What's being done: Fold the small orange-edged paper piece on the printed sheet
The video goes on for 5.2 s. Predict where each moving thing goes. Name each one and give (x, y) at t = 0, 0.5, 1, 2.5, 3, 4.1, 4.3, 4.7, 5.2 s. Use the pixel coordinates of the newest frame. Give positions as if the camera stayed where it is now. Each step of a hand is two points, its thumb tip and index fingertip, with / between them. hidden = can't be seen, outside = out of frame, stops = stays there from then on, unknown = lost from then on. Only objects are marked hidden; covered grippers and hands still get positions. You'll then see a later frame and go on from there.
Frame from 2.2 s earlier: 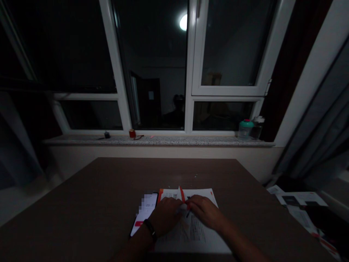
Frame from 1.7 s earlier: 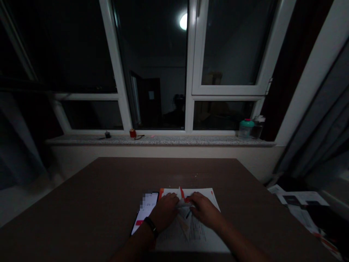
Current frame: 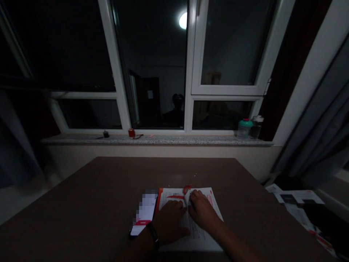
left hand: (189, 237)/(189, 214) (190, 237)/(189, 213) (185, 222)/(184, 209) (184, 222)/(186, 210) (189, 242)/(187, 210) (190, 242)/(192, 213) (193, 246)/(196, 217) (180, 206)/(183, 202) (182, 220)/(186, 208)

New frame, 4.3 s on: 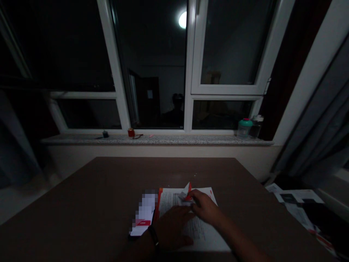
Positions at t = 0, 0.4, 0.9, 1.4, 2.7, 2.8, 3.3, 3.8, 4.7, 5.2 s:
small orange-edged folded paper: (187, 196) (184, 200) (186, 204) (184, 204) (184, 202) (184, 202) (184, 205) (184, 205) (183, 201) (183, 201)
left hand: (193, 246)/(196, 217) (180, 206)/(183, 202) (182, 220)/(187, 208) (180, 215)/(185, 208) (182, 211)/(185, 204) (182, 211)/(185, 205) (175, 202)/(182, 203) (178, 214)/(181, 207) (185, 219)/(184, 204) (185, 217)/(183, 206)
right hand: (196, 206)/(188, 199) (196, 203)/(189, 203) (197, 206)/(187, 207) (192, 208)/(187, 210) (188, 206)/(184, 204) (188, 206)/(184, 204) (190, 202)/(184, 204) (192, 210)/(185, 205) (191, 217)/(183, 201) (190, 213)/(183, 203)

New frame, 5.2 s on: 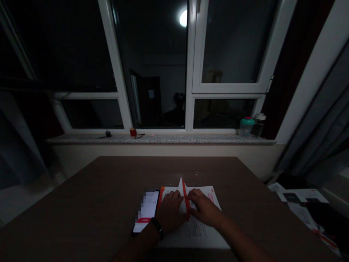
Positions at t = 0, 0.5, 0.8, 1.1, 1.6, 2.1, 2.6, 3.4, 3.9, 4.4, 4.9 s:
left hand: (187, 215)/(185, 204) (187, 216)/(186, 202) (187, 217)/(186, 201) (188, 219)/(186, 200) (184, 213)/(185, 204) (179, 213)/(187, 204) (181, 209)/(187, 204) (184, 212)/(187, 203) (184, 215)/(187, 202) (184, 218)/(187, 202) (186, 218)/(187, 201)
right hand: (192, 210)/(185, 201) (194, 216)/(185, 200) (194, 215)/(185, 201) (193, 219)/(185, 201) (192, 214)/(185, 201) (192, 211)/(186, 204) (191, 208)/(186, 204) (191, 207)/(186, 204) (191, 209)/(186, 204) (191, 210)/(186, 203) (190, 216)/(186, 202)

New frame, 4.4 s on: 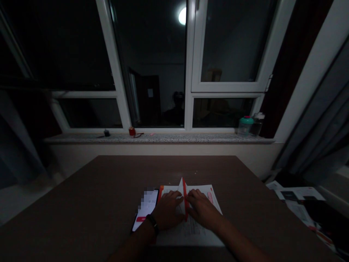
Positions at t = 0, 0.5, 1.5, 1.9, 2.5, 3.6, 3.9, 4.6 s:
small orange-edged folded paper: (184, 199) (185, 200) (185, 204) (186, 206) (184, 203) (184, 197) stops
left hand: (183, 216)/(186, 201) (185, 217)/(186, 200) (179, 205)/(185, 207) (179, 202)/(184, 208) (180, 208)/(184, 204) (184, 219)/(188, 204) (183, 216)/(187, 208) (179, 208)/(183, 206)
right hand: (190, 209)/(185, 202) (189, 215)/(185, 201) (192, 204)/(187, 206) (193, 202)/(186, 206) (191, 210)/(185, 203) (189, 210)/(184, 201) (189, 214)/(183, 200) (188, 207)/(187, 208)

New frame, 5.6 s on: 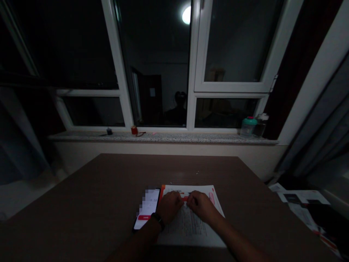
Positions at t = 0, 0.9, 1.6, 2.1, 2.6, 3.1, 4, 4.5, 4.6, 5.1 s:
left hand: (181, 202)/(180, 205) (179, 203)/(180, 201) (178, 204)/(185, 207) (181, 205)/(181, 208) (181, 207)/(185, 202) (183, 208)/(183, 205) (185, 208)/(186, 208) (184, 205)/(186, 204) stops
right hand: (191, 203)/(190, 205) (193, 205)/(190, 202) (195, 206)/(187, 201) (191, 204)/(188, 206) (192, 212)/(186, 208) (189, 218)/(185, 211) (189, 209)/(190, 211) (191, 206)/(192, 209) stops

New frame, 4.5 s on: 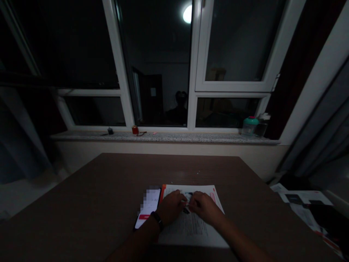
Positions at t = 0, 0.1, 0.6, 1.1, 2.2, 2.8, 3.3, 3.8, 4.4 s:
right hand: (192, 206)/(193, 209) (193, 206)/(192, 209) (193, 206)/(191, 207) (193, 206)/(192, 206) (194, 206)/(188, 208) (195, 206)/(191, 211) (193, 205)/(191, 202) (192, 209)/(190, 202) (192, 204)/(193, 204)

